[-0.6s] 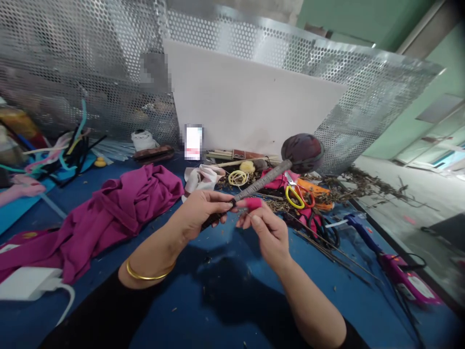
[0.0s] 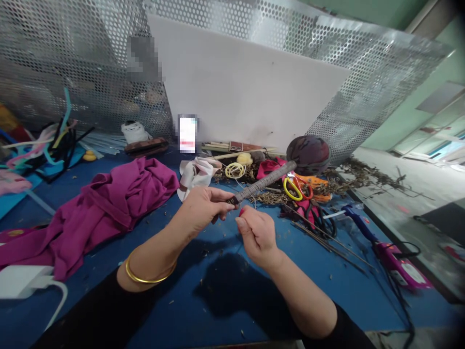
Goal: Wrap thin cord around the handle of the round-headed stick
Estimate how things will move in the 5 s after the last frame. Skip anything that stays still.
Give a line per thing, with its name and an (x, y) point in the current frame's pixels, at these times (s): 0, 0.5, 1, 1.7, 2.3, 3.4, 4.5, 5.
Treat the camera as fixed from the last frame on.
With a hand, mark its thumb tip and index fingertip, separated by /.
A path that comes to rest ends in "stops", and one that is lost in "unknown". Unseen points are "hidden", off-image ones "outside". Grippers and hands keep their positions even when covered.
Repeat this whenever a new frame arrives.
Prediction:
round-headed stick with wrapped handle: (235, 201) (235, 208) (239, 219) (244, 219) (235, 208) (228, 199) (234, 199) (233, 202)
thin gray cord: (242, 210) (246, 216) (254, 227) (249, 209) (262, 220) hidden (241, 213) (238, 216)
left hand: (236, 207)/(239, 199) (236, 213)/(243, 209) (235, 222)/(246, 220) (237, 219)/(248, 215) (228, 209)/(241, 204) (224, 209)/(230, 198) (234, 206)/(236, 201) (231, 207)/(235, 203)
right hand: (239, 220)/(245, 236) (252, 204)/(249, 220) (250, 198)/(252, 211) (245, 201)/(252, 212) (255, 201)/(263, 203) unknown

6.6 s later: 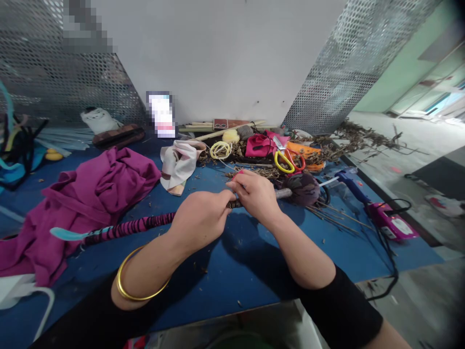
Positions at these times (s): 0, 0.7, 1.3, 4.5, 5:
round-headed stick with wrapped handle: (231, 205) (228, 204) (230, 205) (113, 144) (117, 147)
thin gray cord: (230, 185) (231, 195) (232, 188) hidden hidden
left hand: (225, 208)/(231, 202) (221, 205)/(226, 205) (225, 208)/(230, 205) (120, 148)/(111, 143) (125, 148)/(119, 144)

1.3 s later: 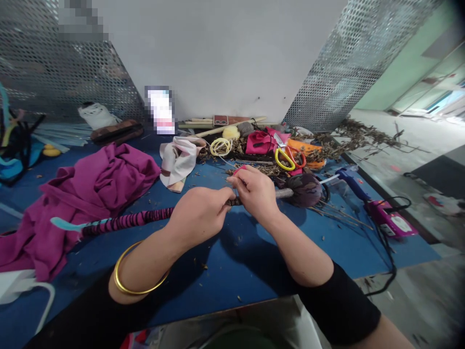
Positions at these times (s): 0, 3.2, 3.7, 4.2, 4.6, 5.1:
round-headed stick with wrapped handle: (230, 202) (112, 139) (116, 143) (141, 146) (199, 169) (206, 170)
thin gray cord: (232, 185) hidden hidden (212, 177) (213, 181) (219, 194)
left hand: (225, 205)/(230, 202) (118, 143)/(109, 138) (123, 143)/(118, 139) (150, 150)/(147, 145) (198, 174)/(201, 165) (208, 178)/(209, 171)

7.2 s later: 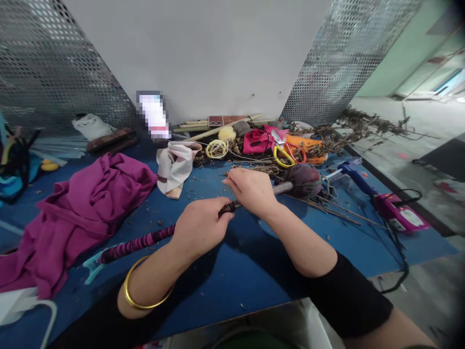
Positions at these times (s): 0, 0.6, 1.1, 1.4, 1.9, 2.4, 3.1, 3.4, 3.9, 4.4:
round-headed stick with wrapped handle: (227, 208) (230, 208) (202, 184) (188, 185) (200, 190) (203, 183) (207, 189) (212, 190) (213, 199) (217, 202)
thin gray cord: (228, 186) (229, 189) (229, 176) (244, 161) (241, 177) (208, 195) (214, 196) (217, 202) (219, 193) (222, 194)
left hand: (228, 212)/(233, 209) (230, 211)/(234, 206) (200, 188)/(204, 182) (186, 190)/(190, 186) (200, 195)/(203, 189) (202, 190)/(203, 185) (211, 194)/(206, 182) (213, 199)/(213, 193) (217, 204)/(220, 202) (215, 206)/(222, 206)
right hand: (226, 180)/(232, 184) (226, 182)/(232, 185) (247, 173)/(253, 175) (287, 141)/(289, 148) (257, 162)/(256, 162) (217, 193)/(218, 208) (216, 200)/(228, 217) (219, 194)/(227, 213) (220, 180)/(219, 195) (218, 186)/(221, 198)

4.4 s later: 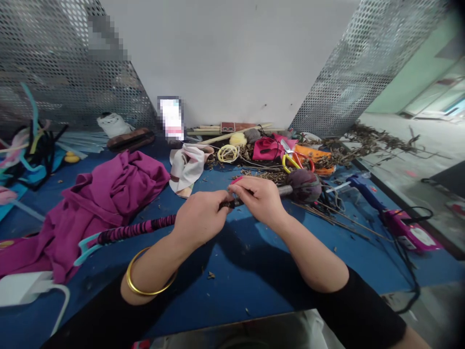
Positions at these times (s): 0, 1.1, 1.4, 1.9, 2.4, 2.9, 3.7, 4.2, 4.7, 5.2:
round-headed stick with wrapped handle: (228, 204) (229, 200) (219, 193) (199, 179) (212, 188) (213, 182) (224, 188) (225, 197) (225, 202) (233, 207)
thin gray cord: (234, 196) (238, 195) (244, 187) (258, 166) (242, 179) (219, 198) (228, 199) (233, 195) (235, 191) (240, 189)
left hand: (225, 207)/(231, 207) (223, 203)/(233, 199) (216, 196)/(224, 190) (195, 184)/(201, 176) (212, 195)/(216, 187) (213, 191)/(215, 182) (223, 197)/(226, 192) (226, 203)/(226, 200) (225, 205)/(228, 201) (231, 210)/(234, 206)
right hand: (231, 187)/(232, 199) (239, 189)/(240, 195) (261, 180)/(262, 185) (285, 163)/(286, 167) unknown

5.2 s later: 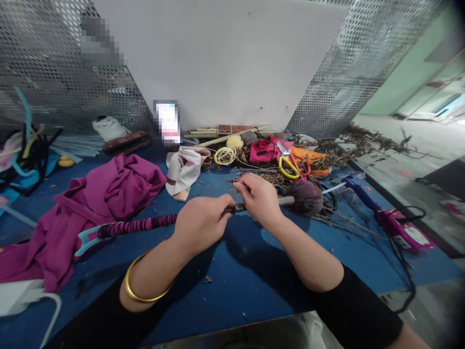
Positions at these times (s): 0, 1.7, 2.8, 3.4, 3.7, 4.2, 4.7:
round-headed stick with wrapped handle: (230, 209) (213, 191) (218, 191) (221, 194) (218, 202) (221, 206) (227, 207)
thin gray cord: (237, 192) (241, 207) (264, 202) (272, 199) (232, 198) (227, 200) (231, 196)
left hand: (227, 212)/(230, 208) (212, 200)/(216, 190) (223, 200)/(221, 190) (223, 204)/(224, 197) (223, 208)/(226, 203) stops
right hand: (236, 183)/(238, 193) (254, 172)/(253, 174) (224, 209)/(232, 224) (227, 205)/(231, 220) (235, 190)/(232, 205) (229, 192)/(222, 201) (230, 188)/(225, 197)

